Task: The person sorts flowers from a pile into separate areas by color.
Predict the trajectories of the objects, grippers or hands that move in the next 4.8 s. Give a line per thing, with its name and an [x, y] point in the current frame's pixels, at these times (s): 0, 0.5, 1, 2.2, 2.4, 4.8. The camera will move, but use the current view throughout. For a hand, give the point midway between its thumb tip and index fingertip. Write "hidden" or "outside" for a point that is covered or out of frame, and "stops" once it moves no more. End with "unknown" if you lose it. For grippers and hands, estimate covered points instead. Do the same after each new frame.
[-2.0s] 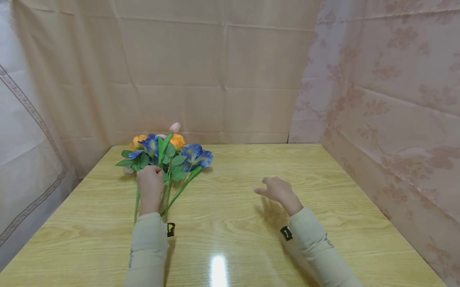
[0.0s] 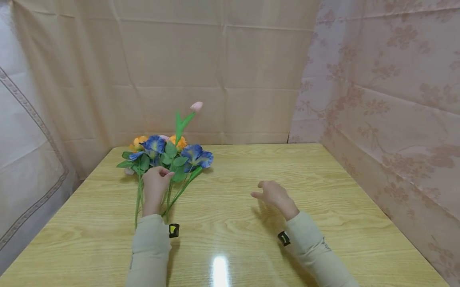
pink tulip: [175, 148] [207, 146] [226, 151] [259, 145] [275, 145] [312, 176]
left hand: [173, 173] [208, 177] [227, 185] [236, 193] [236, 194] [235, 200]
right hand: [256, 191] [243, 190] [230, 194] [266, 183] [280, 180] [317, 190]

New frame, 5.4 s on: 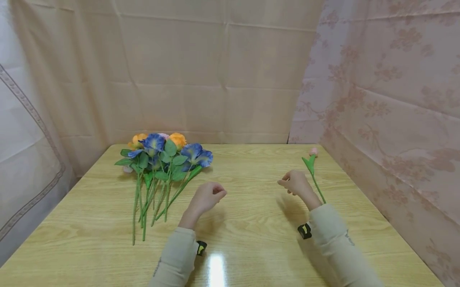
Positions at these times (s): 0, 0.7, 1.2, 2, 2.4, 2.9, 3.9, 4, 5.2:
orange rose: [170, 164] [170, 164] [170, 165] [170, 160] [173, 159] [188, 153] [226, 157] [227, 157] [269, 162]
left hand: [226, 193] [176, 186] [167, 195] [169, 191] [177, 185] [195, 184] [231, 194] [232, 195] [234, 197]
right hand: [281, 182] [263, 188] [261, 190] [258, 193] [257, 194] [252, 197] [230, 205] [231, 206] [276, 200]

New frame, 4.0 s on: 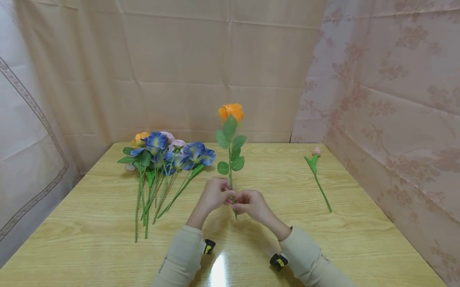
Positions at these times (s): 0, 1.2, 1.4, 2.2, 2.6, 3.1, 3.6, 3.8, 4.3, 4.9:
orange rose: [230, 156] [271, 161] [279, 166] [288, 173] stops
left hand: [234, 194] [237, 196] [236, 197] [235, 199] [235, 199] [235, 200] [235, 201] [231, 199] [201, 187] [177, 188]
right hand: [233, 205] [278, 199] [285, 200] [295, 202] [296, 202] [295, 202] [293, 195] [287, 195] [279, 195] [276, 197]

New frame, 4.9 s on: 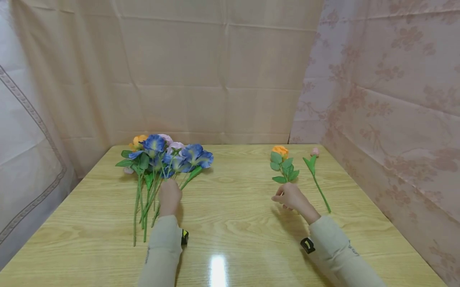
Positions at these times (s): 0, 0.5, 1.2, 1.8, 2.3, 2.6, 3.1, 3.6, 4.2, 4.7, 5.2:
blue iris: [192, 166] [192, 166] [196, 164] [212, 156] [219, 162] [227, 164] [233, 163] [241, 160] [248, 166] [249, 169] [250, 171]
left hand: [176, 190] [176, 194] [180, 191] [208, 189] [225, 195] [231, 197] [236, 196] [235, 192] [235, 193] stops
right hand: [275, 199] [274, 200] [273, 202] [264, 204] [241, 205] [235, 208] [235, 208] [246, 200] [256, 197] [258, 200] [259, 201]

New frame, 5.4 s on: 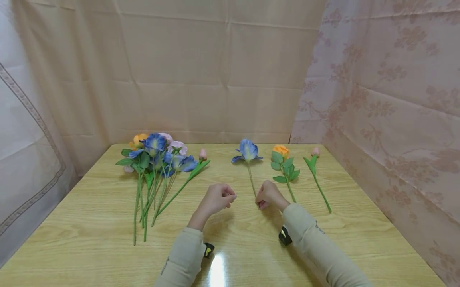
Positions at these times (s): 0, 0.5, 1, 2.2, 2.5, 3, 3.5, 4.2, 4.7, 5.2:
pink tulip: [189, 179] [189, 179] [189, 179] [192, 181] [191, 180] [202, 174] [210, 166] [219, 165] [225, 168] [247, 160]
left hand: [236, 197] [222, 190] [190, 190] [179, 196] [180, 197] [189, 193] [209, 193] [228, 194] [232, 196] [235, 198]
right hand: [260, 201] [256, 197] [253, 197] [249, 200] [249, 201] [248, 202] [242, 204] [230, 205] [233, 207] [253, 194]

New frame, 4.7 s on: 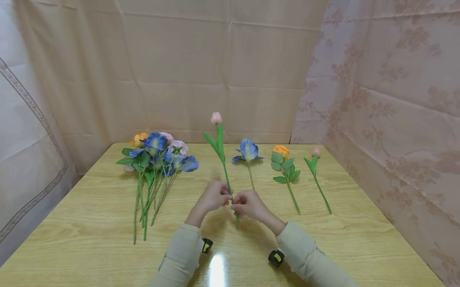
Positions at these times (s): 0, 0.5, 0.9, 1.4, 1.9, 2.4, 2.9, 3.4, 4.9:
pink tulip: [225, 167] [247, 160] [282, 152] [308, 165] [308, 173] [308, 177] stops
left hand: [232, 196] [236, 198] [234, 199] [234, 202] [234, 204] [233, 205] [233, 206] [232, 206] [156, 186]
right hand: [233, 207] [253, 194] [285, 185] [312, 188] [314, 196] [313, 198] [314, 198] [300, 189] [277, 192]

